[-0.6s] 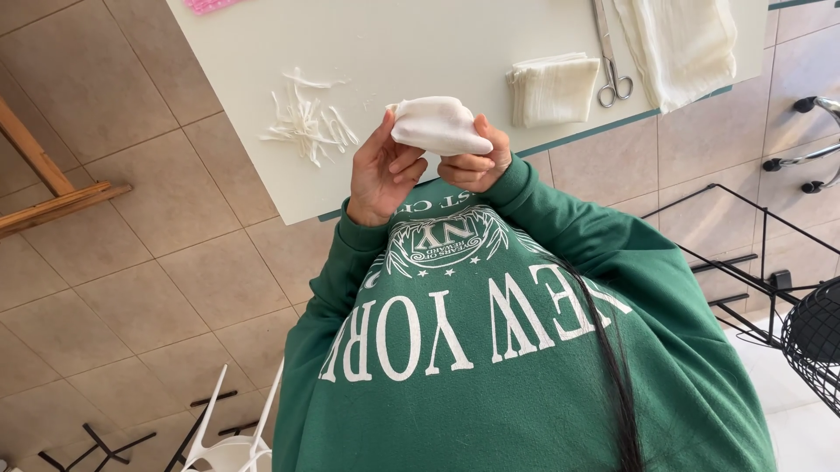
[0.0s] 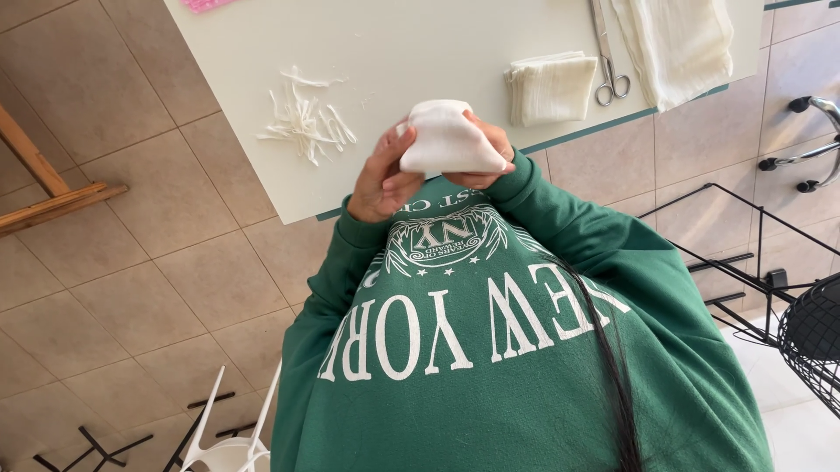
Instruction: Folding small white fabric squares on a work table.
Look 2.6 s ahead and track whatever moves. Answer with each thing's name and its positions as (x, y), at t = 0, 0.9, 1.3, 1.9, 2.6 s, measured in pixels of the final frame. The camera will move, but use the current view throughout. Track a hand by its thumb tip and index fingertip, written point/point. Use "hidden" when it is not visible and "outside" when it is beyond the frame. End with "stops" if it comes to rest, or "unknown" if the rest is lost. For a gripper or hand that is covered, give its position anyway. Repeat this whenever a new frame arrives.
white gauze square: (446, 138) (431, 106) (425, 115) (421, 121) (419, 140)
left hand: (403, 132)/(423, 123) (380, 120)/(377, 121) (409, 134)/(404, 127) (412, 143)/(408, 135) (419, 151)/(410, 119)
right hand: (478, 101)/(447, 138) (465, 95)/(430, 115) (465, 93)/(424, 120) (452, 130)/(427, 112) (431, 135)/(429, 129)

